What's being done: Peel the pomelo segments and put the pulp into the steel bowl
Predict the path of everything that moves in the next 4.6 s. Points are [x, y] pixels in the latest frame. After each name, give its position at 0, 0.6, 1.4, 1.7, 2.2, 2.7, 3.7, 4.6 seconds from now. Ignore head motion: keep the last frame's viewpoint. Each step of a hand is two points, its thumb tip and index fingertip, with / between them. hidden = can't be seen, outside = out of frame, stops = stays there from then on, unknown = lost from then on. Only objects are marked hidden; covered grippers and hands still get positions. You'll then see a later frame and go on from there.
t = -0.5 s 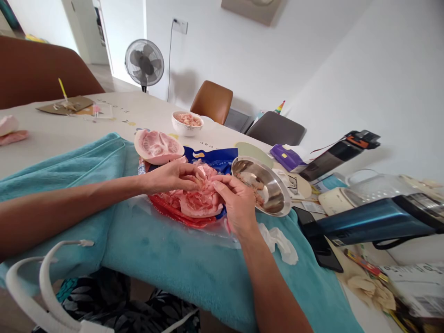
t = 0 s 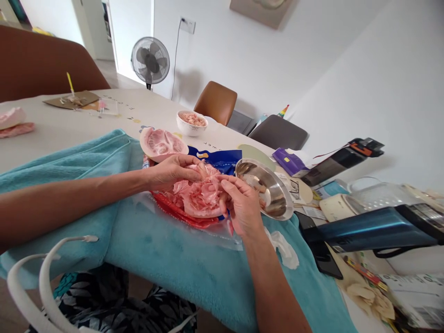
left hand: [204, 180]/[203, 175] [204, 183]/[206, 176] [203, 178]/[202, 174] [205, 182]/[205, 175] [205, 192]/[204, 186] [199, 193]/[203, 187] [199, 185]/[199, 174] [198, 193]/[201, 185]
right hand: [222, 180]/[217, 179] [216, 178]/[213, 196] [208, 186]/[210, 189] [215, 180]/[212, 187] [207, 187]/[206, 187] [215, 185]/[215, 190] [261, 172]/[267, 182] [209, 188]/[205, 189]

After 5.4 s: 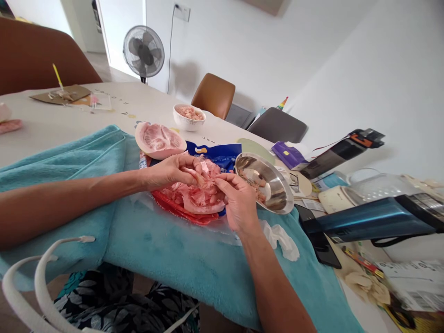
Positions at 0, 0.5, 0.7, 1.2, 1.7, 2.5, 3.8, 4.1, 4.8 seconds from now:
left hand: [200, 184]/[199, 176] [201, 188]/[200, 178] [200, 185]/[199, 176] [200, 186]/[198, 176] [200, 187]/[199, 177] [201, 180]/[201, 173] [209, 171]/[214, 158] [209, 174]/[215, 168] [208, 179]/[216, 171]
right hand: [216, 177]/[216, 178] [215, 179]/[214, 180] [219, 176]/[219, 178] [215, 179]/[211, 176] [214, 183]/[208, 184] [265, 170]/[261, 175] [205, 182]/[202, 181] [217, 177]/[213, 172] [209, 184]/[203, 189]

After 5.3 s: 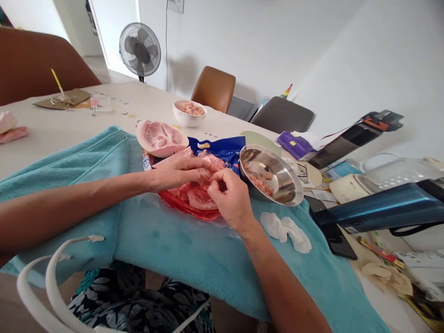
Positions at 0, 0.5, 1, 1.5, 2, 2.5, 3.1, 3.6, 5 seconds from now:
left hand: [207, 177]/[219, 177] [201, 173]/[215, 173] [210, 178]/[217, 174] [201, 185]/[202, 188] [204, 185]/[211, 169] [212, 180]/[201, 169] [208, 177]/[215, 180] [208, 185]/[211, 182] [207, 182]/[213, 183]
right hand: [215, 184]/[213, 187] [220, 174]/[219, 175] [217, 174]/[212, 180] [220, 169]/[222, 176] [209, 177]/[207, 171] [225, 167]/[219, 173] [221, 168]/[222, 179] [216, 178]/[217, 179] [211, 175]/[208, 176]

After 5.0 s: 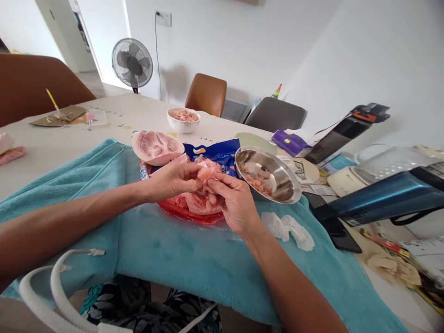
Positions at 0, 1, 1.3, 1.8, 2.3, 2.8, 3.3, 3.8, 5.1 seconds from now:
pink pomelo segment: [207, 172] [208, 173] [205, 172] [205, 171] [203, 169] [200, 167] [197, 165] [196, 164] [197, 168]
left hand: [203, 188]/[210, 188] [209, 182]/[202, 187] [209, 181]/[207, 185] [212, 183]/[217, 182] [209, 176]/[203, 177] [204, 177]/[195, 176] [201, 173]/[201, 170] [204, 169]/[200, 170] [203, 174]/[200, 183]
right hand: [206, 180]/[204, 181] [210, 180]/[211, 181] [211, 176]/[213, 178] [211, 174]/[210, 177] [214, 174]/[214, 181] [208, 175]/[207, 168] [204, 172]/[201, 172] [205, 168]/[207, 169] [211, 181]/[210, 178]

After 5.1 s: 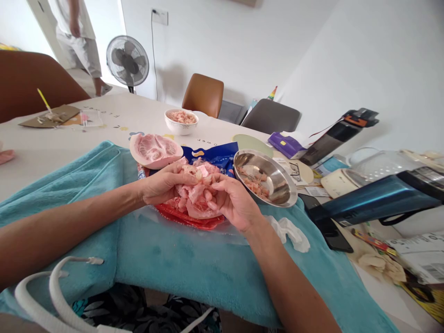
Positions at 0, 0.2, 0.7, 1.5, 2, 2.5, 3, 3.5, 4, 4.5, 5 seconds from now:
pink pomelo segment: [198, 174] [199, 174] [190, 168] [194, 174] [193, 173] [195, 174] [194, 175] stops
left hand: [203, 181]/[200, 189] [202, 181]/[198, 189] [198, 174]/[192, 180] [203, 185]/[197, 186] [201, 181]/[196, 185] [202, 184]/[198, 184] [203, 186]/[197, 186] [200, 187]/[199, 183] [197, 189]/[210, 169] [198, 192]/[208, 157] [198, 186]/[204, 162]
right hand: [211, 187]/[211, 184] [211, 182]/[212, 182] [247, 165]/[249, 166] [202, 184]/[199, 179] [210, 179]/[214, 181] [218, 178]/[218, 177] [229, 175]/[229, 172] [275, 164]/[277, 161] [267, 162]/[267, 158] [202, 190]/[194, 178] [212, 184]/[209, 183]

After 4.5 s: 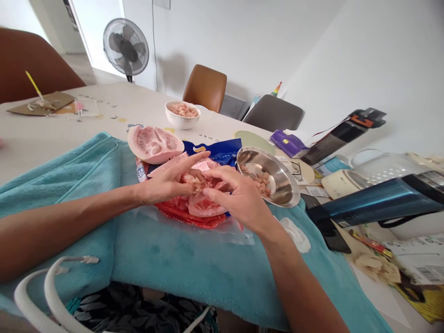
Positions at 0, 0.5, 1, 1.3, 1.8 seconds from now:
right hand: [205, 188]/[196, 176] [215, 182]/[212, 181] [203, 191]/[199, 178] [206, 185]/[201, 186] [208, 179]/[209, 181]

